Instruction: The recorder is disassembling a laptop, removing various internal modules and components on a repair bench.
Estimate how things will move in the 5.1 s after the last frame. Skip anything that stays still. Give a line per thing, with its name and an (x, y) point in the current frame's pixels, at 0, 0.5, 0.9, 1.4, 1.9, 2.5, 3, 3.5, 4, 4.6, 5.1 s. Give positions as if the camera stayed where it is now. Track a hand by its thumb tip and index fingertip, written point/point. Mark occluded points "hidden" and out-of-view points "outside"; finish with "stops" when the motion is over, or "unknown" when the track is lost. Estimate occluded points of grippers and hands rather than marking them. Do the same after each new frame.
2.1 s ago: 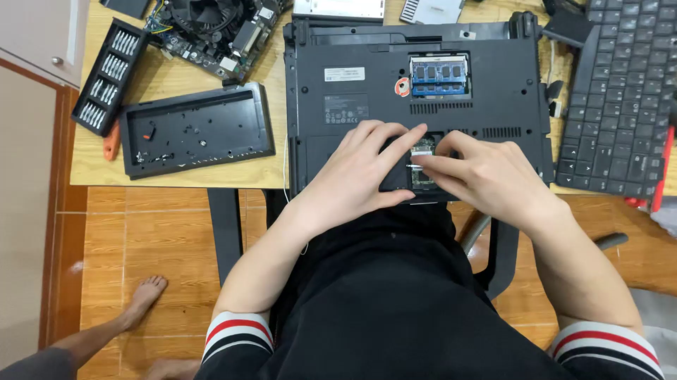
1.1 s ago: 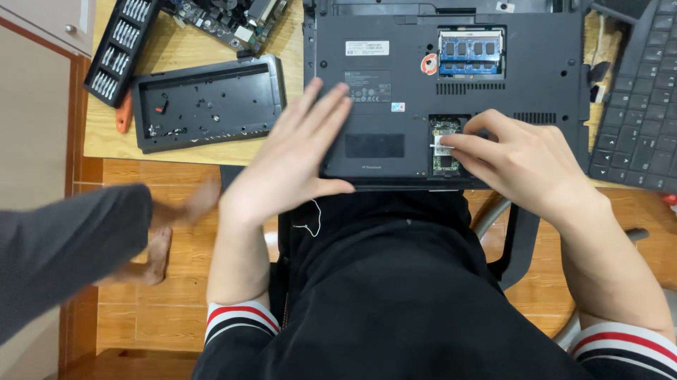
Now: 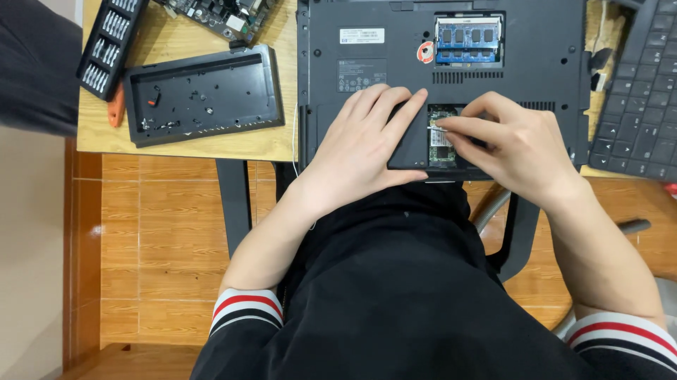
silver precision screwdriver: (446, 130) (526, 95) (520, 65) (514, 73) (612, 38) (567, 87) (533, 123) (576, 121) (569, 116) (576, 106) (565, 114)
black plastic drive cover: (372, 137) (391, 139) (394, 139) (401, 129) (408, 119) (451, 98) (466, 84) (488, 83) (513, 100) (513, 89) (490, 98)
left hand: (421, 175)/(421, 89) (425, 181)/(431, 103) (428, 181)/(435, 105) (428, 164)/(438, 99) (430, 158)/(448, 110) (472, 152)/(479, 62) (492, 134)/(501, 36) (502, 24)/(510, 7) (510, 29)/(505, 45) (508, 23)/(503, 30) (504, 24)/(501, 37)
right hand: (450, 137)/(445, 122) (517, 100)/(516, 81) (538, 80)/(527, 65) (520, 86)/(522, 68) (616, 43)/(617, 14) (539, 92)/(543, 73) (504, 114)/(502, 133) (548, 80)/(540, 92) (575, 57)/(564, 70) (580, 47)/(575, 66) (562, 63)/(560, 76)

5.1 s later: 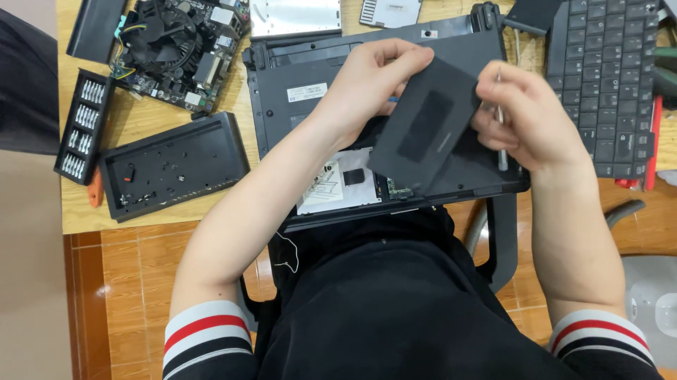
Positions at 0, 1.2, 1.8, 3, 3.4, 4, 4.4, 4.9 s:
silver precision screwdriver: (500, 127) (496, 135) (494, 135) (495, 125) (495, 124) (494, 125) (493, 129) (450, 119)
black plastic drive cover: (426, 125) hidden (345, 10) stops
right hand: (487, 82)/(488, 94) (473, 108)/(451, 97) (475, 105)/(459, 82) (476, 96)/(461, 79) (476, 96)/(461, 79) (475, 96)/(474, 77) (476, 93)/(475, 77) (450, 121)/(433, 101)

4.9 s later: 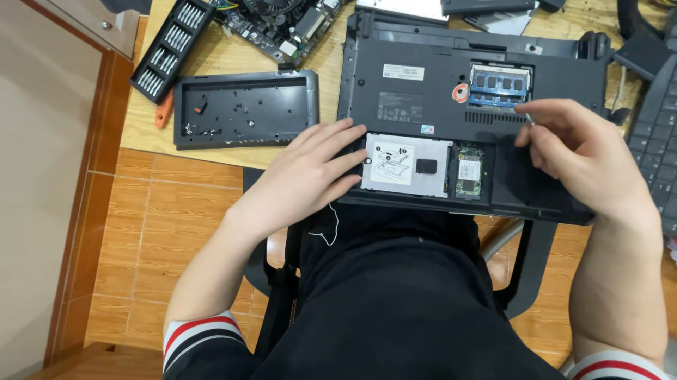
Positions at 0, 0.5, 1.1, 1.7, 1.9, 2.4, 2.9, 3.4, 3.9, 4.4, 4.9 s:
silver precision screwdriver: (534, 132) (490, 153) (404, 152) (431, 160) (439, 176) (459, 168) (472, 168) (506, 166) (589, 127) (516, 127) (556, 116)
black screwdriver bit case: (172, 50) (172, 50) (172, 50) (172, 50) (172, 50) (178, 27) (170, 13) (367, 78) (457, 101) (462, 113) (460, 110)
left hand: (357, 181)/(364, 153) (355, 169)/(357, 150) (363, 165)/(361, 151) (378, 172)/(376, 162) (399, 181)/(398, 171) (219, 57)/(190, 23) (182, 44)/outside (379, 93)/(382, 49) (442, 124)/(441, 55) (454, 152)/(449, 70) (459, 144)/(445, 67)
right hand: (534, 133)/(523, 109) (481, 160)/(470, 139) (399, 167)/(383, 151) (434, 175)/(417, 158) (418, 190)/(409, 168) (430, 169)/(423, 158) (439, 174)/(433, 160) (468, 162)/(466, 133) (522, 120)/(526, 112) (466, 133)/(468, 121) (486, 120)/(492, 95)

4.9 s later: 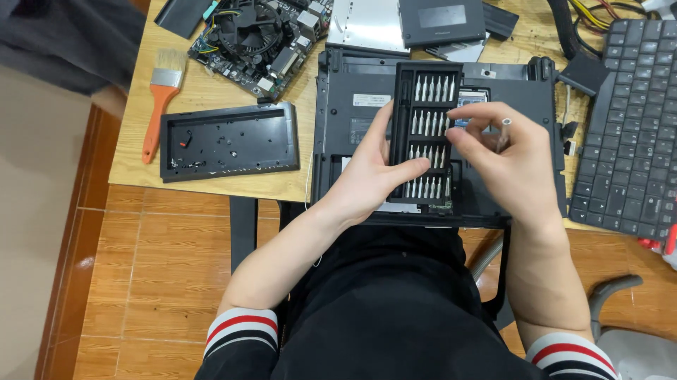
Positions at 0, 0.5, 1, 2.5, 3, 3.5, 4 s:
silver precision screwdriver: (504, 133) (481, 150) (474, 156) (505, 159) (505, 150) (519, 139) (488, 177)
black screwdriver bit case: (424, 133) (414, 141) (418, 140) (271, 134) (158, 73) (167, 78) (158, 83)
left hand: (425, 163)/(408, 97) (410, 133)/(413, 108) (417, 157)/(412, 108) (273, 132)/(265, 100) (161, 65)/(158, 53) (151, 49)/(136, 49) (418, 183)/(421, 163)
right hand: (446, 140)/(448, 119) (439, 149)/(441, 127) (437, 150)/(433, 126) (469, 133)/(468, 127) (466, 129)/(465, 123) (474, 123)/(472, 113) (438, 173)/(436, 163)

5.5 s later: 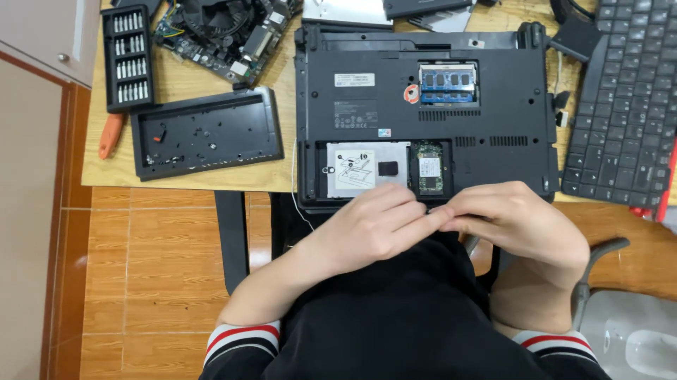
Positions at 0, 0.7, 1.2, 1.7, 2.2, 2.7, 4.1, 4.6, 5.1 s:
silver precision screwdriver: (450, 214) (465, 219) (454, 189) (364, 137) (340, 140) (329, 148) (317, 159) hidden hidden
left hand: (423, 230)/(451, 206) (439, 237)/(466, 215) (391, 194)/(383, 178) (331, 196)/(319, 134) (333, 197)/(315, 125) (324, 184)/(323, 156) (336, 173)/(322, 150) (335, 166)/(321, 155) (333, 168)/(320, 154)
right hand: (448, 229)/(449, 214) (466, 230)/(457, 214) (457, 193)/(453, 176) (363, 131)/(358, 127) (334, 145)/(336, 136) (319, 158)/(318, 145) (312, 155)/(300, 148) (317, 156)/(310, 140) (316, 161)/(315, 145)

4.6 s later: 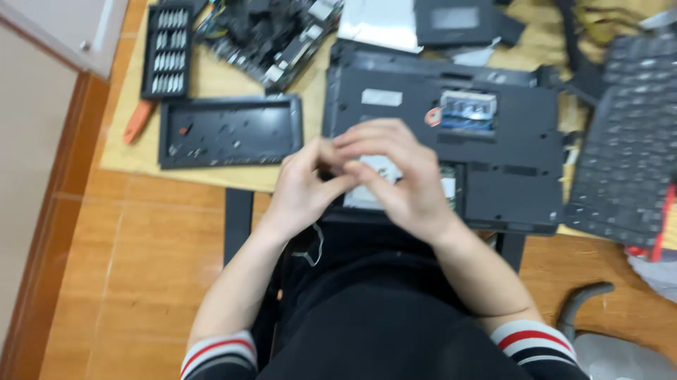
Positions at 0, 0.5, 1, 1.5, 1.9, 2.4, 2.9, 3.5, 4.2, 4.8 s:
silver precision screwdriver: hidden hidden hidden hidden hidden hidden (411, 147) (535, 188) hidden hidden
left hand: (361, 174)/(348, 163) (359, 176)/(347, 161) (359, 180)/(353, 154) (359, 180)/(360, 155) (361, 178)/(362, 153) (367, 180)/(357, 158) (355, 196)/(352, 180) (350, 186)/(347, 177) (344, 180)/(339, 175) (354, 177)/(349, 166)
right hand: (353, 162)/(349, 146) (354, 166)/(355, 151) (352, 169)/(351, 154) (356, 166)/(353, 153) (358, 166)/(359, 153) (358, 170)/(354, 153) (427, 124)/(433, 110) (554, 145)/(555, 145) (495, 155)/(494, 149) (472, 163)/(474, 145)

